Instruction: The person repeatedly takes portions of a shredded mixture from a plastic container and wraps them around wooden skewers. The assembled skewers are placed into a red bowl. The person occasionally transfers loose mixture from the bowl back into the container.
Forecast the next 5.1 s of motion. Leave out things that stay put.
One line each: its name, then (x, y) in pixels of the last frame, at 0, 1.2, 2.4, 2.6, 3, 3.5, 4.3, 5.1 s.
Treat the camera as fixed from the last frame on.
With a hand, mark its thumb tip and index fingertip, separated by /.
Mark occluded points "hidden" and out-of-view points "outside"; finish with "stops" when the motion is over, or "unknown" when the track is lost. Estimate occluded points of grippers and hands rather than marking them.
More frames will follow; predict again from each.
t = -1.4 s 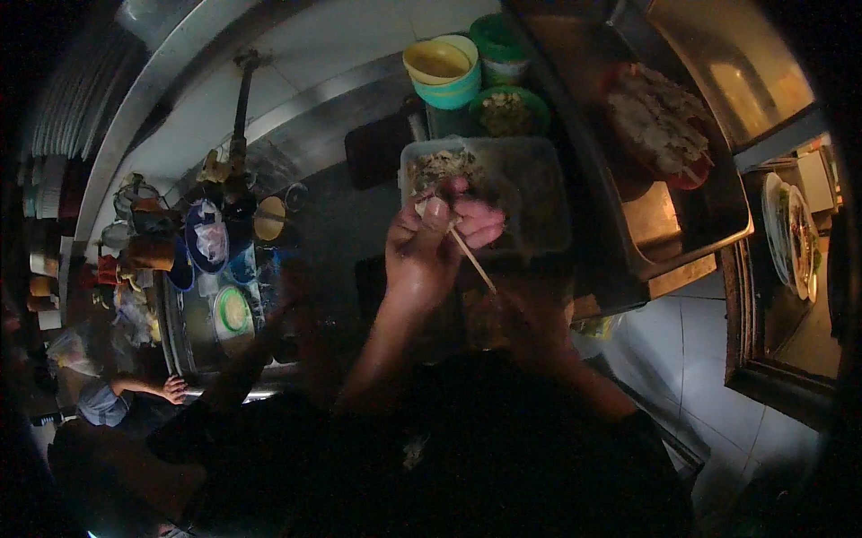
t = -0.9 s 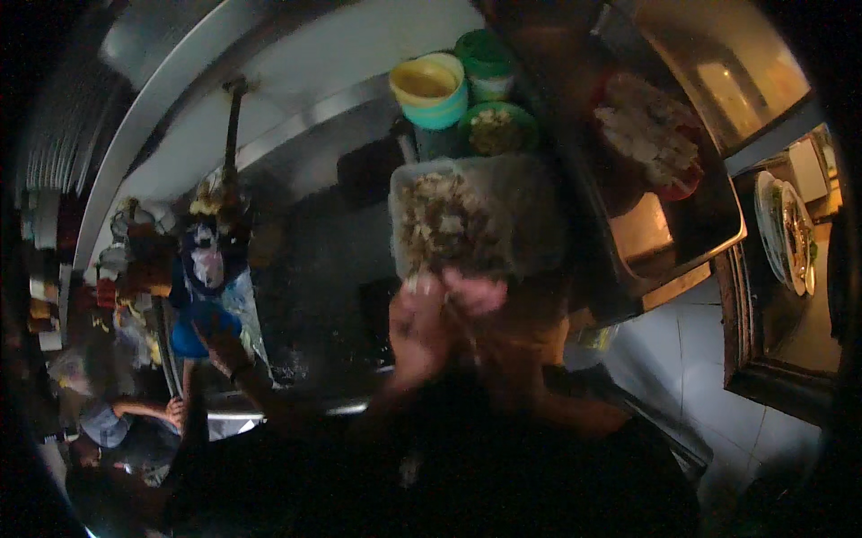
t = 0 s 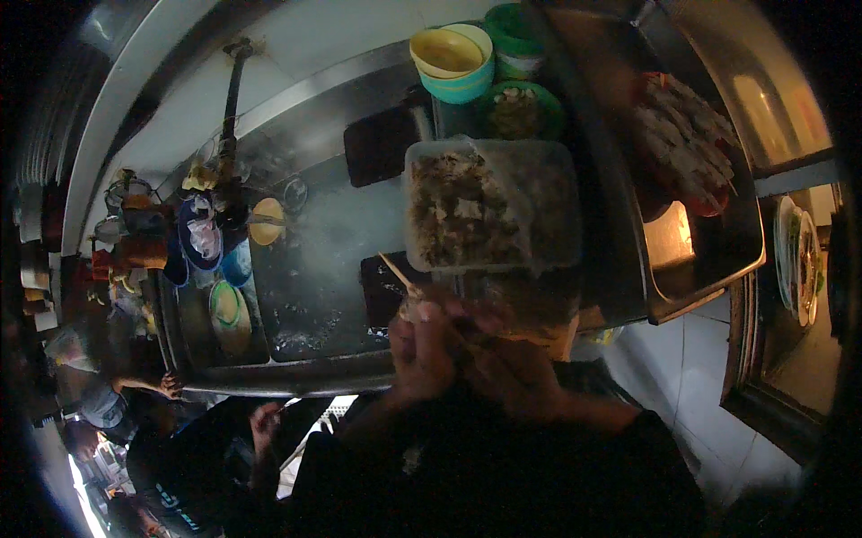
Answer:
wooden skewer with meat: (428, 307) (499, 252) (488, 295) (499, 300) (508, 311) (525, 357) (539, 364) (571, 307)
piece of shredded meat: (412, 307) (512, 289) (505, 330) (512, 334) (526, 337) (532, 378) hidden hidden
piece of shredded meat: hidden hidden (442, 257) (458, 260) (476, 282) (503, 357) (537, 350) (571, 299)
left hand: (432, 307)/(464, 314) (444, 204)/(441, 179) (418, 245)/(449, 244) (434, 242)/(462, 242) (456, 263)/(480, 264) (494, 348)/(515, 361) (537, 361)/(550, 356) (481, 257)/(477, 223)
right hand: (471, 357)/(457, 341) (526, 317)/(527, 313) (525, 352)/(525, 350) (535, 356)/(529, 347) (545, 356)/(541, 355) (538, 403)/(541, 399) (554, 394)/(554, 388) (569, 358)/(565, 356)

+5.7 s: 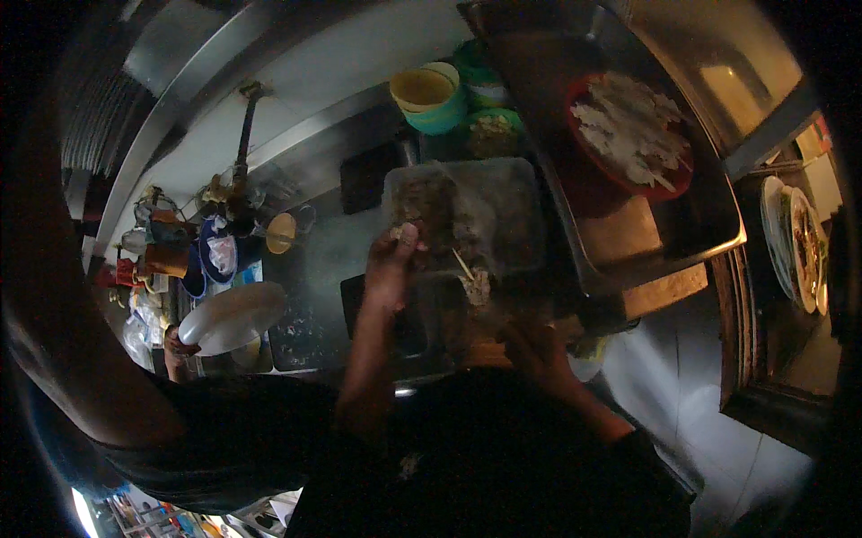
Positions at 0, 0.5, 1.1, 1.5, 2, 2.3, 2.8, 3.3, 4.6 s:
wooden skewer with meat: (477, 286) (460, 297) (463, 305) (452, 319) (480, 326) (665, 82) (618, 110) (618, 110) hidden
piece of shredded meat: hidden (476, 328) (484, 335) (490, 340) (498, 347) hidden hidden hidden hidden
piece of shredded meat: (477, 286) (458, 295) (463, 301) (468, 306) (474, 313) hidden hidden hidden hidden
piece of shredded meat: (400, 233) (426, 252) (426, 255) (425, 282) (443, 269) hidden hidden hidden hidden
left hand: (412, 228)/(419, 228) (406, 244)/(439, 238) (413, 256)/(441, 253) (438, 294)/(449, 296) (434, 296)/(460, 280) (441, 209)/(463, 192) (353, 256)/(361, 255) (476, 236)/(467, 225) (451, 203)/(448, 187)
right hand: (510, 340)/(507, 333) (497, 344)/(492, 347) (498, 349)/(493, 346) (490, 373)/(489, 365) (518, 366)/(519, 356) (696, 165)/(694, 138) (660, 233)/(664, 210) (518, 200)/(523, 188) (487, 189)/(499, 180)

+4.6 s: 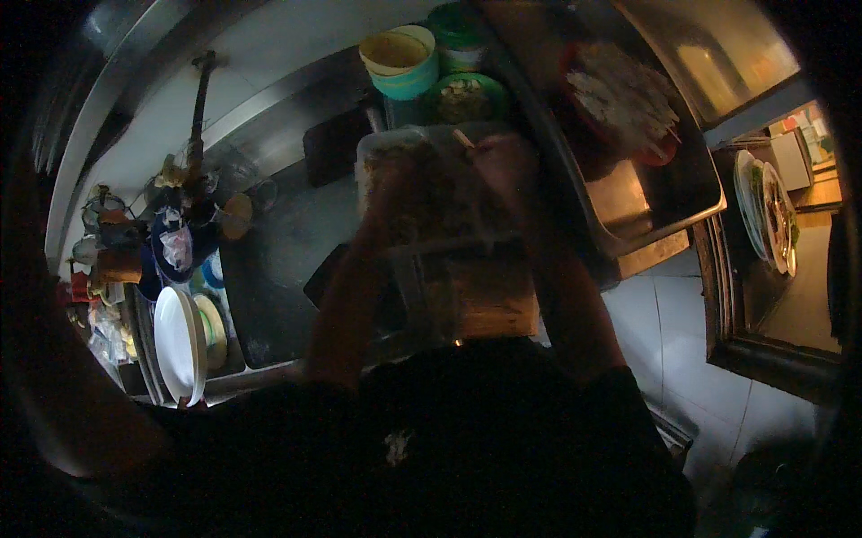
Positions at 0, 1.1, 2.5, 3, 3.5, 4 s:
wooden skewer with meat: (469, 145) hidden (463, 247) (421, 249) (402, 264) (416, 279)
bare wooden skewer: (465, 140) hidden (485, 162) stops
piece of shredded meat: hidden hidden (374, 180) (341, 207) (346, 212) (360, 229)
left hand: (430, 172)/(426, 156) (442, 187)/(444, 172) (381, 186)/(377, 168) (327, 205)/(351, 192) (338, 220)/(363, 196) (359, 233)/(387, 218)
right hand: (472, 156)/(482, 147) (504, 215)/(511, 205) (494, 289)/(488, 287) (452, 286)/(450, 290) (437, 303)/(435, 309) (446, 323)/(441, 323)

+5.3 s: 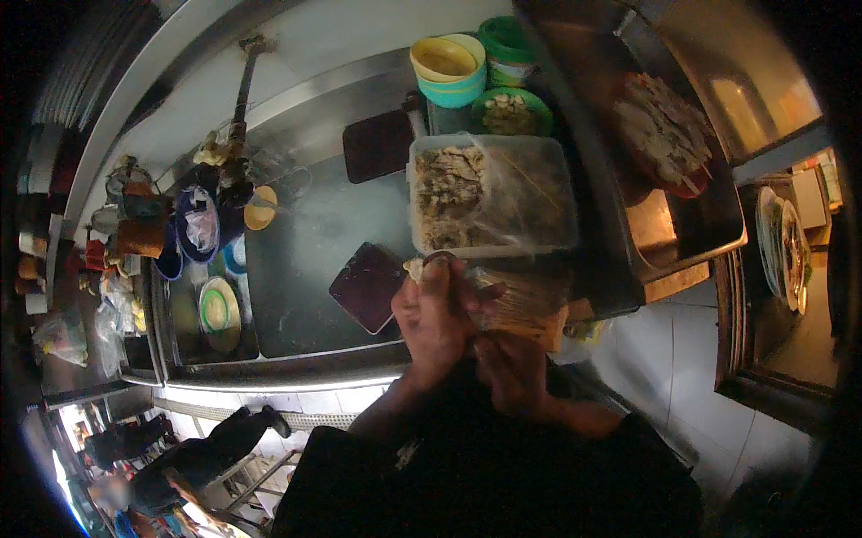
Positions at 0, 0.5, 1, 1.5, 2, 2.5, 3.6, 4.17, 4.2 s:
wooden skewer with meat: (459, 312) (459, 282) (449, 283) (478, 330) (478, 250) (538, 253) (489, 255) (488, 271) (487, 273)
piece of shredded meat: (416, 268) (433, 257) (436, 286) (461, 281) (483, 276) (538, 266) (500, 291) (499, 305) (499, 307)
piece of shredded meat: hidden hidden hidden hidden hidden hidden (455, 193) (456, 224) (457, 227)
left hand: (431, 263)/(461, 264) (448, 255)/(470, 255) (445, 283)/(467, 282) (517, 362)/(522, 333) (500, 295)/(495, 278) (463, 204)/(460, 191) (435, 184)/(460, 181) (453, 210)/(475, 217) (459, 214)/(478, 222)
right hand: (482, 344)/(473, 342) (486, 328)/(474, 338) (487, 311)/(476, 313) (616, 328)/(574, 336) (504, 299)/(501, 288) (545, 286)/(541, 290) (521, 310)/(519, 300) (526, 317)/(524, 315) (526, 319)/(524, 316)

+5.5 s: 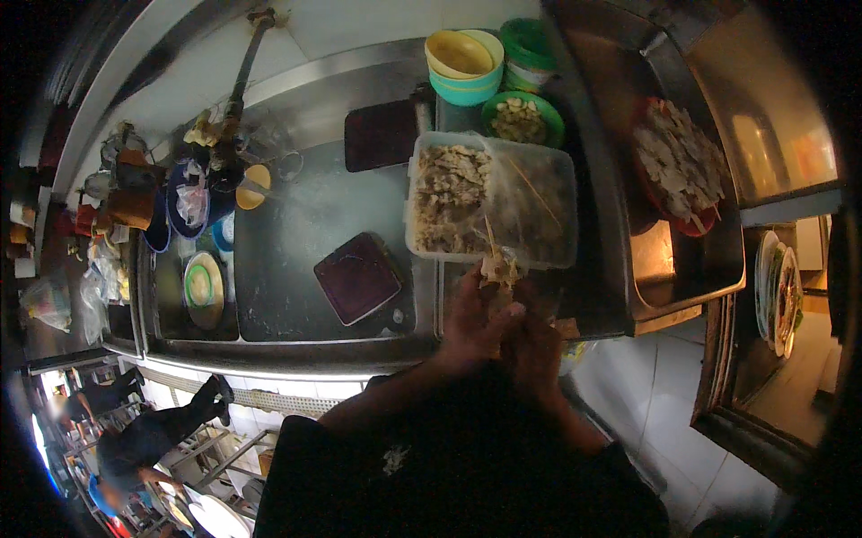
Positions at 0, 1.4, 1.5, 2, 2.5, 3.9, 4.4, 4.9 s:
wooden skewer with meat: (500, 269) (481, 271) (474, 269) (525, 263) (530, 265) (532, 270) (523, 272) (519, 262)
piece of shredded meat: hidden hidden hidden (522, 283) hidden (530, 284) (518, 289) (506, 296)
piece of shredded meat: (500, 268) (481, 255) (475, 256) (528, 250) hidden (535, 255) (524, 261) (509, 266)
left hand: (505, 293)/(496, 265) (474, 261)/(489, 252) (458, 251)/(483, 250) (433, 177)/(436, 162) (481, 190)/(480, 172) (462, 234)/(483, 203) (462, 218)/(493, 192) (471, 152)/(484, 142)
right hand: (507, 323)/(506, 302) (490, 317)/(481, 325) (487, 324)/(482, 315) (536, 310)/(529, 321) (535, 304)/(526, 309) (542, 310)/(537, 316) (526, 314)/(525, 324) (527, 313)/(521, 315)

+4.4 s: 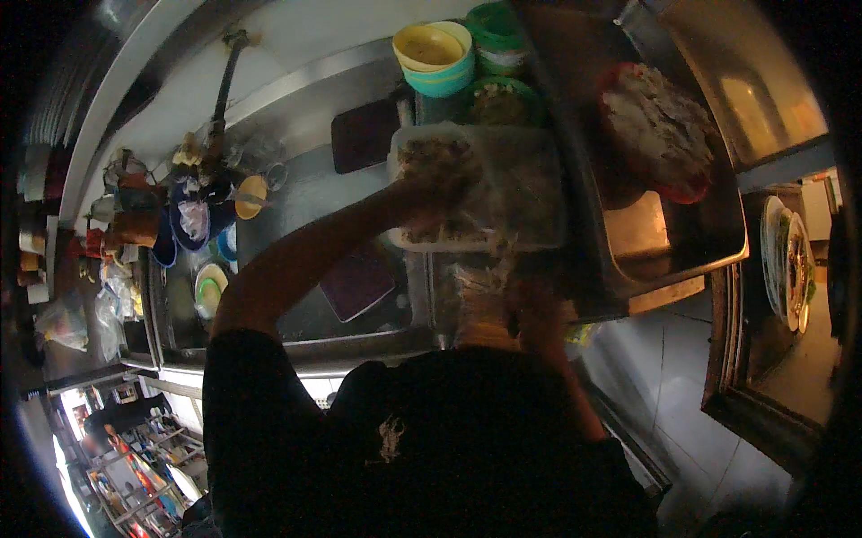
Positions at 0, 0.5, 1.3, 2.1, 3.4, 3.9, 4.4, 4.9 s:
wooden skewer with meat: (504, 256) (501, 247) (454, 271) (461, 279) (442, 289) (441, 316) (440, 322) (444, 289)
piece of shredded meat: (501, 273) (486, 281) (458, 296) (466, 305) (449, 314) (443, 347) (450, 344) hidden
piece of shredded meat: (504, 245) (486, 251) (452, 264) (460, 271) (441, 282) (442, 308) (445, 310) hidden
piece of shredded meat: hidden (440, 149) (424, 214) (419, 231) (377, 229) (380, 263) (396, 272) (407, 257)
left hand: (442, 209)/(469, 180) (424, 143)/(440, 132) (411, 202)/(438, 195) (401, 223)/(427, 219) (383, 224)/(395, 209) (383, 255)/(406, 245) (402, 268)/(424, 259) (410, 259)/(435, 248)
right hand: (511, 298)/(512, 308) (515, 297)/(510, 299) (486, 317)/(488, 330) (491, 320)/(487, 331) (474, 331)/(476, 338) (462, 364)/(460, 370) (467, 360)/(471, 373) (471, 338)/(471, 346)

